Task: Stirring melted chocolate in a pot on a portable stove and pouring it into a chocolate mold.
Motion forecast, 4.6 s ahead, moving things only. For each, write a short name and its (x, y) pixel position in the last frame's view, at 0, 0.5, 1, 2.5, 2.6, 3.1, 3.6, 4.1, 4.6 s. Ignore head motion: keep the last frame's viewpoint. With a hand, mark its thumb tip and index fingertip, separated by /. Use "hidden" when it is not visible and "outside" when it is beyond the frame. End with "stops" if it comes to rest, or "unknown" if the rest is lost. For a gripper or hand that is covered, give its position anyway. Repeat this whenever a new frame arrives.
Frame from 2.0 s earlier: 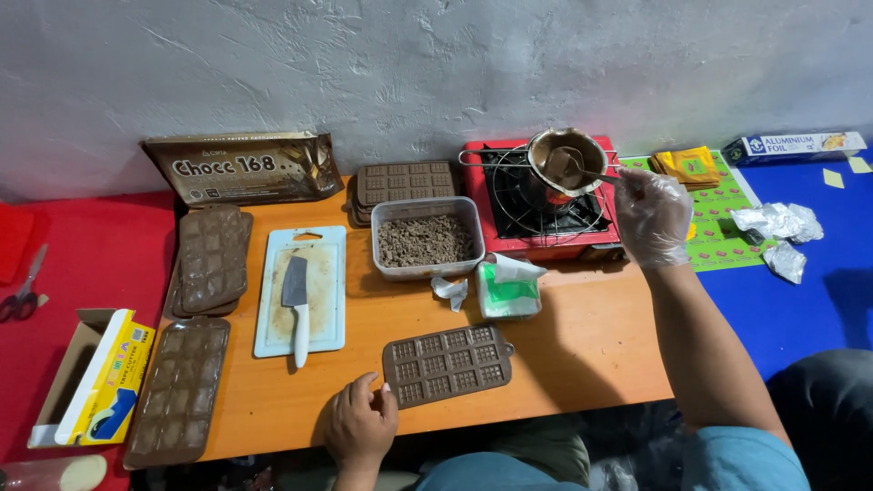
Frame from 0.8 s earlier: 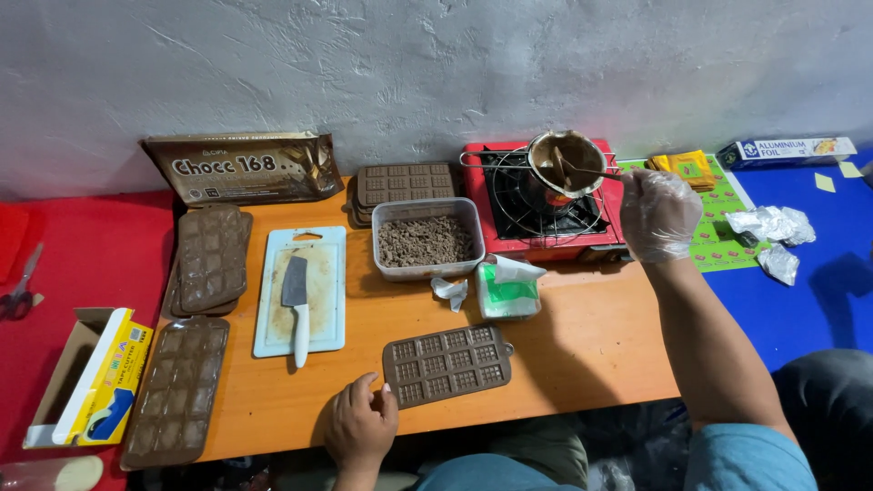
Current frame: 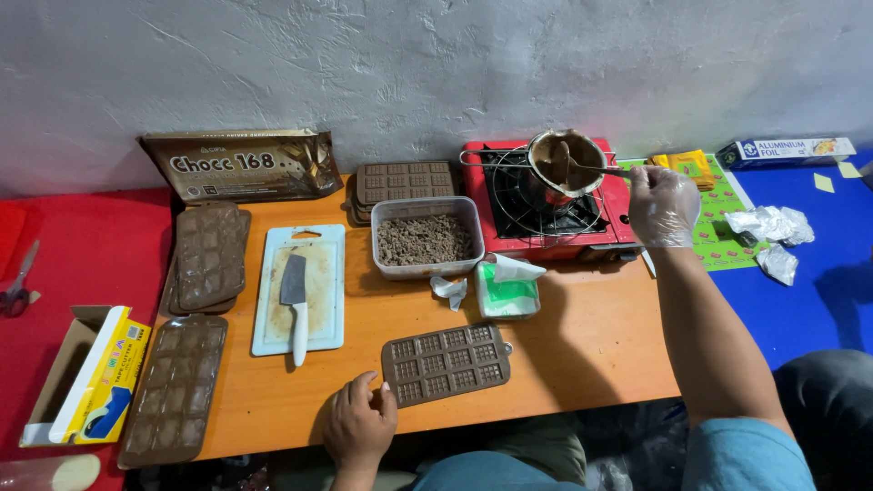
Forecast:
metal spoon: (592, 169) (597, 169) (580, 177) (579, 180) (574, 179) (578, 176) stops
right hand: (640, 171)/(638, 176) (644, 160)/(645, 165) (609, 186)/(606, 178) (599, 187)/(601, 188) (592, 186)/(596, 185) (601, 181)/(600, 181) (598, 178)/(597, 176) stops

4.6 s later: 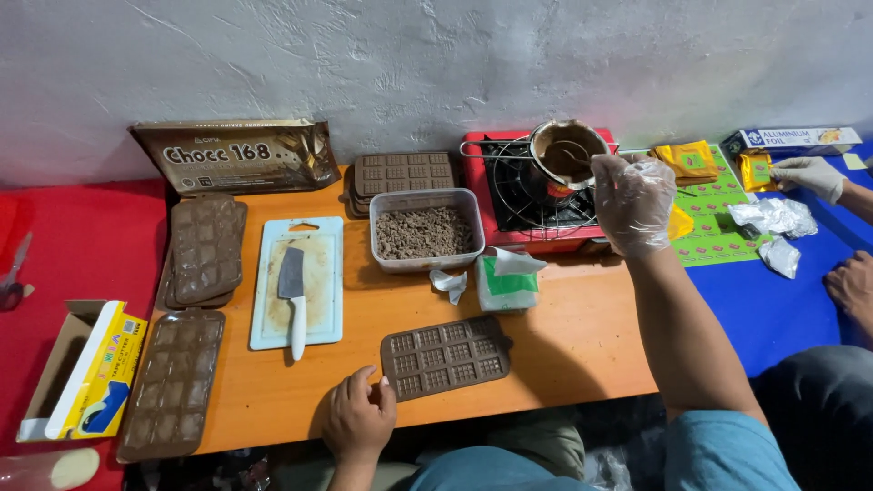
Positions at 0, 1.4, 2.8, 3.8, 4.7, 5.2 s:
right hand: (597, 164)/(597, 163) (608, 170)/(608, 171) (588, 188)/(591, 174) (584, 178)/(586, 174) (602, 156)/(596, 153) (614, 167)/(597, 154)

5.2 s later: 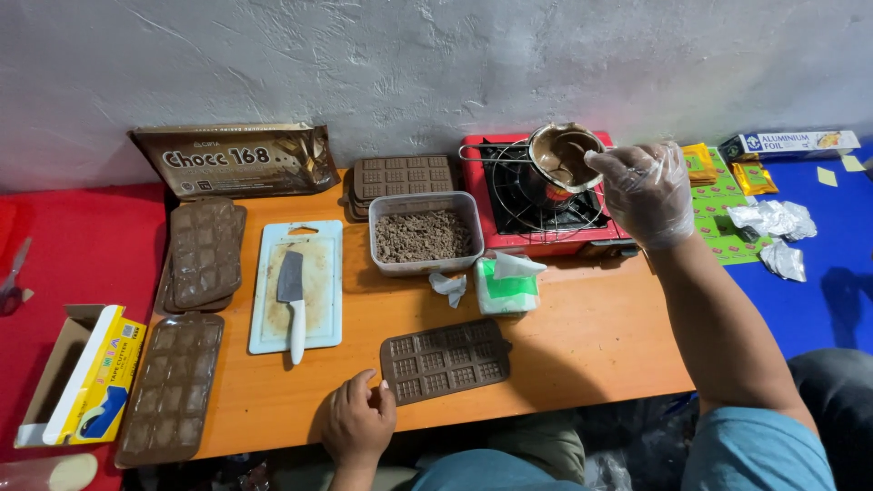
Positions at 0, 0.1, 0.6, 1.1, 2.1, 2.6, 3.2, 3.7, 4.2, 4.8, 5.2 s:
metal spoon: (582, 153) (584, 150) (590, 145) (589, 146) (576, 163) (573, 170) (576, 175) (584, 159) (587, 167) (583, 170) (577, 171)
right hand: (610, 170)/(592, 157) (610, 165)/(595, 156) (615, 160)/(597, 156) (612, 161)/(596, 158) (585, 163)/(587, 151) (597, 170)/(593, 166) (598, 176)/(598, 174) (611, 156)/(604, 153) (610, 161)/(607, 155) (601, 160)/(597, 158) (599, 163)/(596, 159)

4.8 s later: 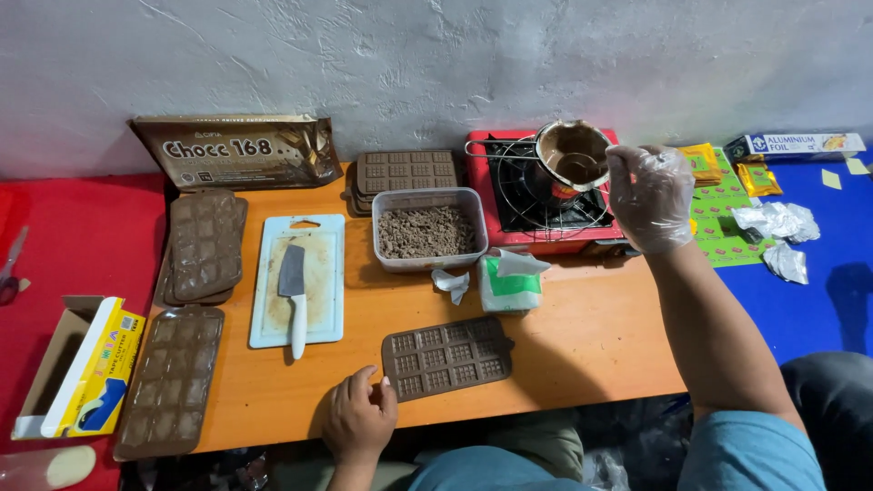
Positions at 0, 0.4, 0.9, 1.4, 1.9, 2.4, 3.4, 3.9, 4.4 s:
left hand: (381, 382)/(371, 370) (381, 381)/(371, 370) (380, 382)/(370, 372) (382, 382)/(371, 371) (381, 383)/(370, 373) (381, 386)/(373, 379) (372, 383)/(369, 382) (383, 292)/(364, 268) (393, 240)/(383, 221)
right hand: (614, 157)/(610, 154) (611, 159)/(609, 155) (605, 164)/(603, 160) (605, 177)/(602, 170) (608, 185)/(610, 180) (613, 194)/(614, 190) (616, 183)/(614, 174) (615, 171)/(615, 164) (613, 164)/(610, 165)

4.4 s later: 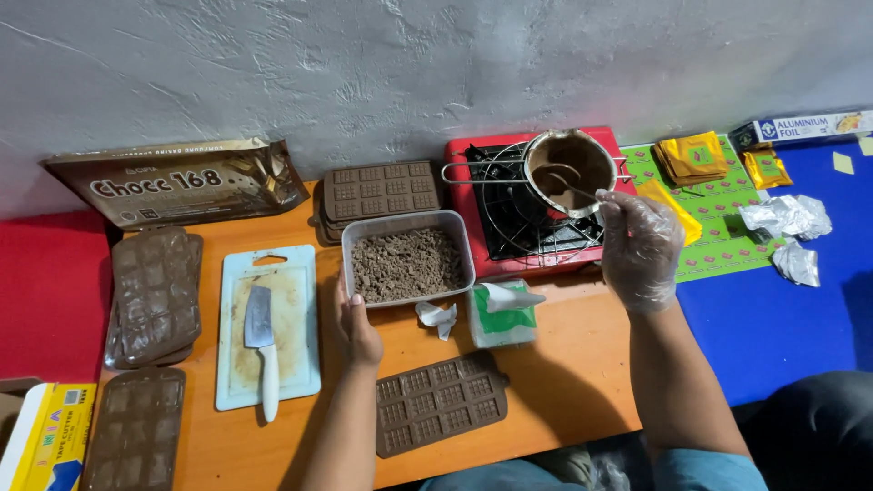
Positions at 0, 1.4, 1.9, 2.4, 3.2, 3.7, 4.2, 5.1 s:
metal spoon: (581, 192) (557, 185) (557, 188) (558, 189) (576, 176) (571, 190) (566, 202) (617, 197)
right hand: (604, 201)/(600, 200) (582, 185)/(582, 185) (578, 188)/(579, 186) (584, 188)/(582, 186) (593, 169)/(594, 171) (603, 190)/(593, 197) (589, 220)/(591, 217) (657, 228)/(659, 210)

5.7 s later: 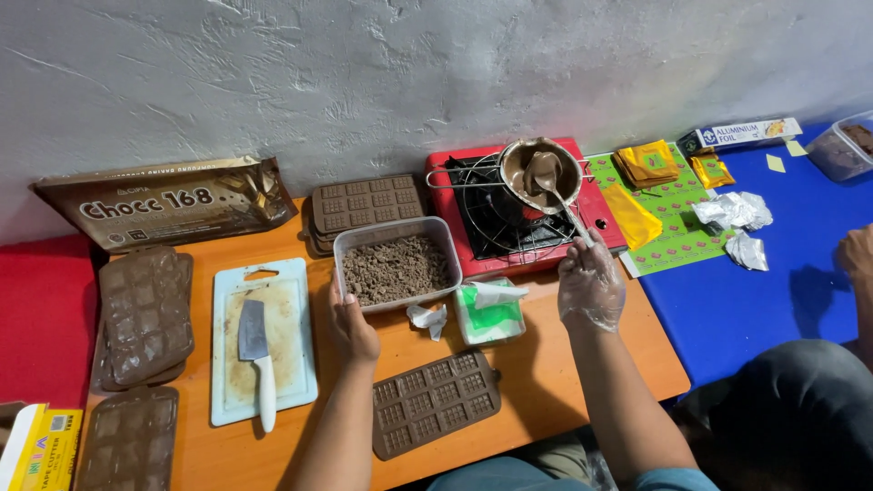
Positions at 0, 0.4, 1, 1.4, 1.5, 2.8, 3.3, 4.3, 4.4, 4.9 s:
metal spoon: (562, 203) (550, 208) (547, 207) (544, 199) (549, 196) (548, 204) (557, 190) (562, 191) (554, 189) (564, 190)
right hand: (599, 248)/(594, 231) (576, 250)/(577, 232) (578, 242)/(579, 228) (556, 212)/(564, 207) (561, 205)/(568, 199) (570, 223)/(575, 223) (593, 195)/(614, 205) (605, 187)/(614, 216) (590, 193)/(599, 217) (605, 195)/(615, 223)

